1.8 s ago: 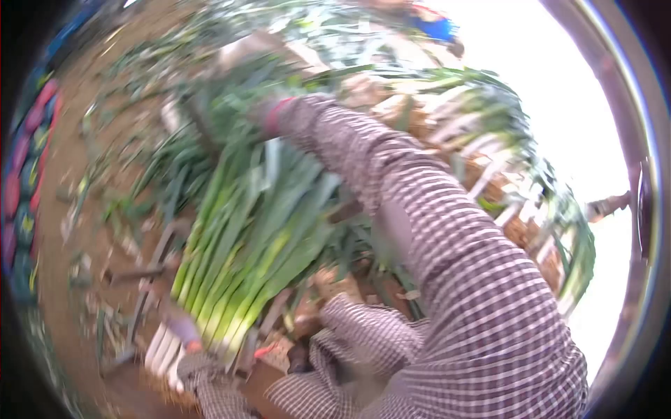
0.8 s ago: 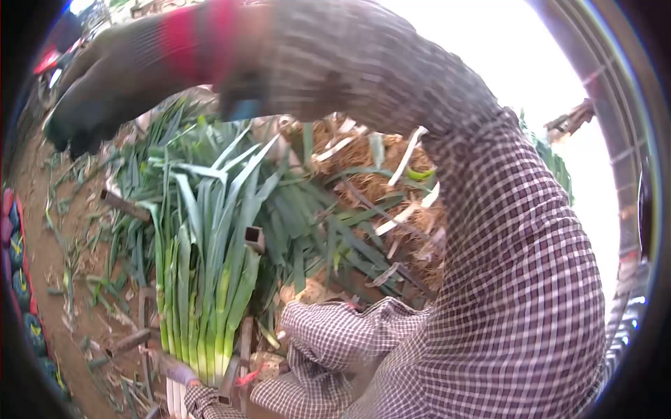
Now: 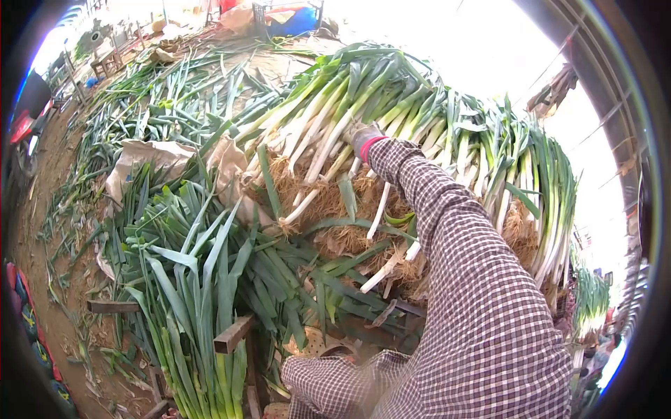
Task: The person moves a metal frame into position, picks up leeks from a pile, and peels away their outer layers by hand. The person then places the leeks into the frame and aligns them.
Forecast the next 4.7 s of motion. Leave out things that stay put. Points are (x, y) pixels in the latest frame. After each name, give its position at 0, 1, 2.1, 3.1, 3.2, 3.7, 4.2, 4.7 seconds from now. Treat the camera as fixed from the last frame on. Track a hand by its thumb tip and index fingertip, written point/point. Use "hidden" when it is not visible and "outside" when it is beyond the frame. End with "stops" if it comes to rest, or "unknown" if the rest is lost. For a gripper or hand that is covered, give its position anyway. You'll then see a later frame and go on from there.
long leek with curved white stalk: (351, 113) (372, 140) (212, 194) outside outside outside hidden (161, 390)
right hand: (361, 150)/(350, 142) (380, 149)/(365, 137) (246, 227)/(246, 210) outside outside outside unknown

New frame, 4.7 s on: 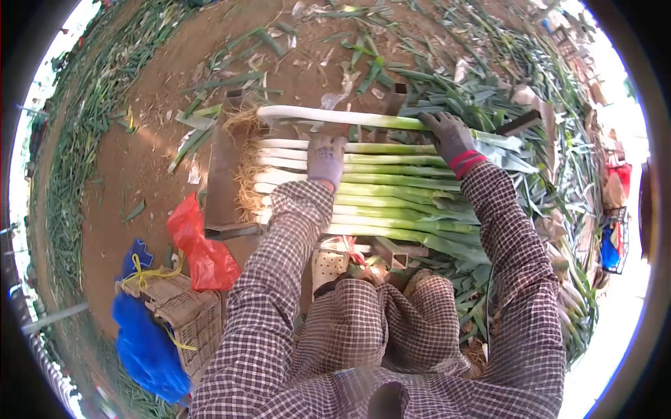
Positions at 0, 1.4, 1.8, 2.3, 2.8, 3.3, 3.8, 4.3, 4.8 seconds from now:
long leek with curved white stalk: (383, 120) (377, 136) (397, 138) stops
thick leek with hairy roots: hidden hidden hidden (564, 315) (570, 320) (616, 285) (617, 205) (420, 125) (401, 135)
left hand: (342, 149)/(344, 138) (361, 143)/(363, 127) (360, 141)/(363, 127) (357, 139)/(358, 125) (349, 136)/(352, 122) (359, 144)/(361, 129) (371, 150)/(370, 137) (378, 152)/(375, 136) (378, 151)/(374, 138)
right hand: (434, 134)/(422, 117) (421, 147)/(419, 139) (526, 280)/(524, 276) (558, 310)/(562, 300) (565, 314)/(567, 307) (625, 273)/(624, 271) (628, 188)/(627, 177) (433, 134)/(430, 118) (429, 152)/(423, 131)

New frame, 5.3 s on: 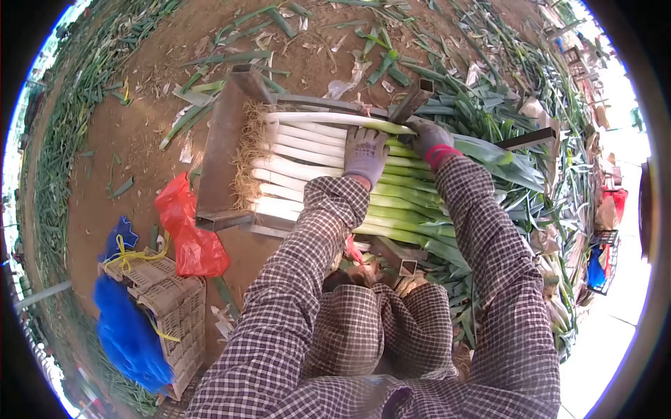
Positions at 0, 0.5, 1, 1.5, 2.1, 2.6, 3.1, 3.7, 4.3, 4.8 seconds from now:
thick leek with hairy roots: (388, 127) (368, 126) (367, 125) (376, 127) (373, 127) (389, 129) (380, 125) (388, 125) stops
left hand: (387, 147)/(385, 135) (351, 121)/(352, 117) (267, 111)/(268, 107) (297, 118)/(295, 112) (300, 110)/(293, 106) (324, 116)/(317, 112) (344, 120)/(331, 106) (327, 162)/(307, 138) (301, 183)/(298, 163) (317, 196)/(308, 178)
right hand: (402, 135)/(406, 119) (397, 136)/(400, 133) (400, 138)/(400, 131) (397, 140)/(400, 131) (397, 136)/(399, 129) (434, 143)/(432, 129) (433, 141)/(425, 127) (408, 187)/(422, 147) (400, 221)/(412, 187) (399, 213)/(405, 186)

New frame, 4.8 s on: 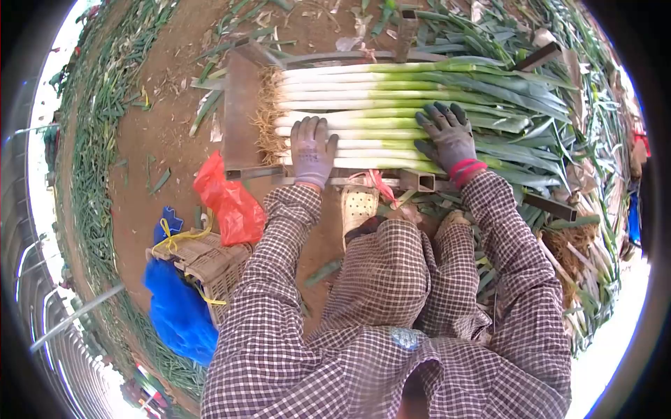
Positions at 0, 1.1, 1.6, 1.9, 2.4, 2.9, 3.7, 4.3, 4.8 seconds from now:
leek with short leaves: hidden hidden (517, 396) (517, 396) (517, 396) (513, 388) (514, 390) (573, 326) (565, 368)
green outer leek leaf: hidden (506, 416) (506, 416) (506, 416) (506, 416) outside outside outside outside
left hand: (336, 137)/(325, 122) (318, 126)/(314, 109) (415, 190)/(418, 162) (525, 279)/(541, 253) (547, 322)/(562, 304) (551, 305)/(557, 286) (512, 402)/(519, 397) (563, 381)/(571, 365) (532, 407)/(535, 397)
right hand: (421, 143)/(421, 115) (487, 242)/(503, 216) (476, 384)/(480, 377) (482, 398)/(489, 390) outside (504, 408)/(502, 405) outside outside outside

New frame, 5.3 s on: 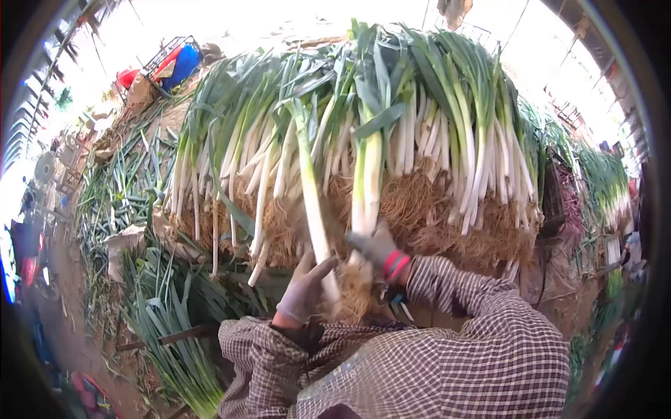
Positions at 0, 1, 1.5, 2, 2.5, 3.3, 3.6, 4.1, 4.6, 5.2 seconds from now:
leek with short leaves: (308, 178) (300, 206) (292, 221) (273, 221) (201, 287) (200, 396) stops
leek with yellow-green stalk: (360, 173) (320, 229) (305, 250) (288, 247) (207, 318) (204, 400) stops
long pale leek with broad leaves: (373, 168) (343, 233) (334, 235) (315, 234) (229, 295) (199, 388) stops
pale strip of leek skin: hidden hidden (301, 262) (435, 301) hidden hidden hidden hidden hidden hidden
left hand: (331, 261)/(330, 246) (312, 321)/(299, 298) (298, 330)/(287, 312) (269, 334)/(262, 314) outside/(207, 415) outside outside outside outside outside
right hand: (348, 234)/(364, 220) (351, 236)/(338, 227) (342, 222)/(350, 218) (368, 287)/(361, 255) (199, 309)/(179, 318) (186, 384)/(189, 384) (181, 384)/(178, 381) (202, 405)/(197, 411) (222, 401)/(224, 406) (218, 393)/(212, 397)

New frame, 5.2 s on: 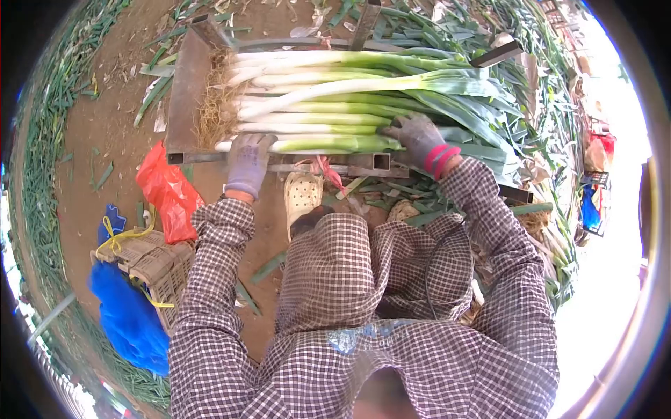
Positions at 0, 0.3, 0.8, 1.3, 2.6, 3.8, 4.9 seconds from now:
long pale leek with broad leaves: (367, 85) (367, 85) (365, 79) (350, 141) (362, 126) (349, 147) (349, 149)
left hand: (266, 155)/(273, 138) (265, 154)/(273, 138) (275, 159)/(273, 137) (256, 159)/(251, 144) (228, 137)/(226, 109) (305, 152)/(301, 133) (327, 83)/(340, 67)
right hand: (392, 158)/(381, 132) (391, 155)/(382, 131) (413, 89)/(401, 62) (392, 157)/(374, 134) (417, 150)/(408, 132) (380, 104)/(380, 84) (352, 60)/(353, 42)

